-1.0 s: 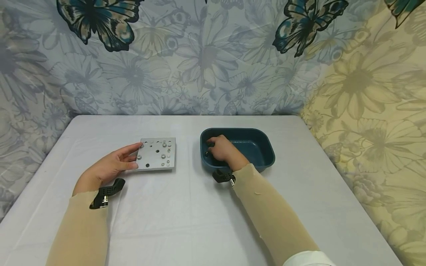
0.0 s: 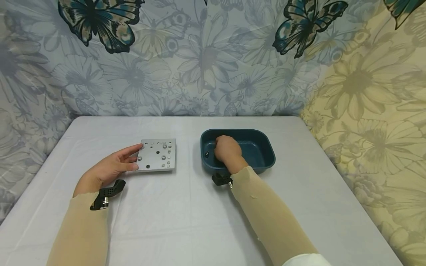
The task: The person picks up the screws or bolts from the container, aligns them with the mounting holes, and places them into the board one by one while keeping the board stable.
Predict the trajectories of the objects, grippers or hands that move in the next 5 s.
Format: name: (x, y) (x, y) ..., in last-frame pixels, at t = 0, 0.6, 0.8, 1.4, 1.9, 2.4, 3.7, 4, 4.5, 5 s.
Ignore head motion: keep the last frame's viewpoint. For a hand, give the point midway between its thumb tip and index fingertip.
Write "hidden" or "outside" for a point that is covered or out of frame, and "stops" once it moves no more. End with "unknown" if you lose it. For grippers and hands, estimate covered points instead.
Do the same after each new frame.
small silver screw: (216, 144) (216, 141) (214, 139) (199, 130) (180, 131) (171, 138) (170, 141) stops
right hand: (222, 147) (222, 138) (220, 135) (204, 125) (184, 127) (177, 136) (174, 139) (175, 137) (210, 116) (213, 148)

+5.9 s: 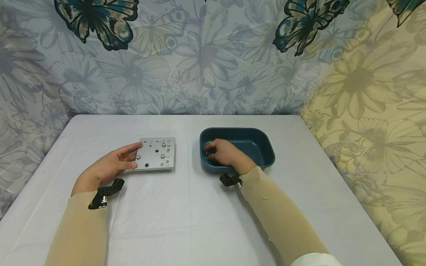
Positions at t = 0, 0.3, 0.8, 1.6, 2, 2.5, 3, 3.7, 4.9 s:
large silver bolt: (206, 154) (206, 154) (208, 152) (214, 140) (218, 135) (213, 126) (186, 128) (160, 145) (156, 148)
right hand: (212, 154) (212, 154) (212, 155) (219, 139) (223, 130) (220, 122) (192, 124) (165, 141) (160, 146)

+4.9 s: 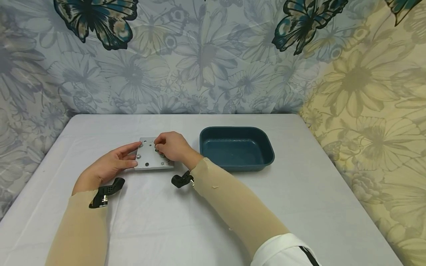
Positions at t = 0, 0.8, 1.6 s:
right hand: (160, 146) (160, 147) (204, 125)

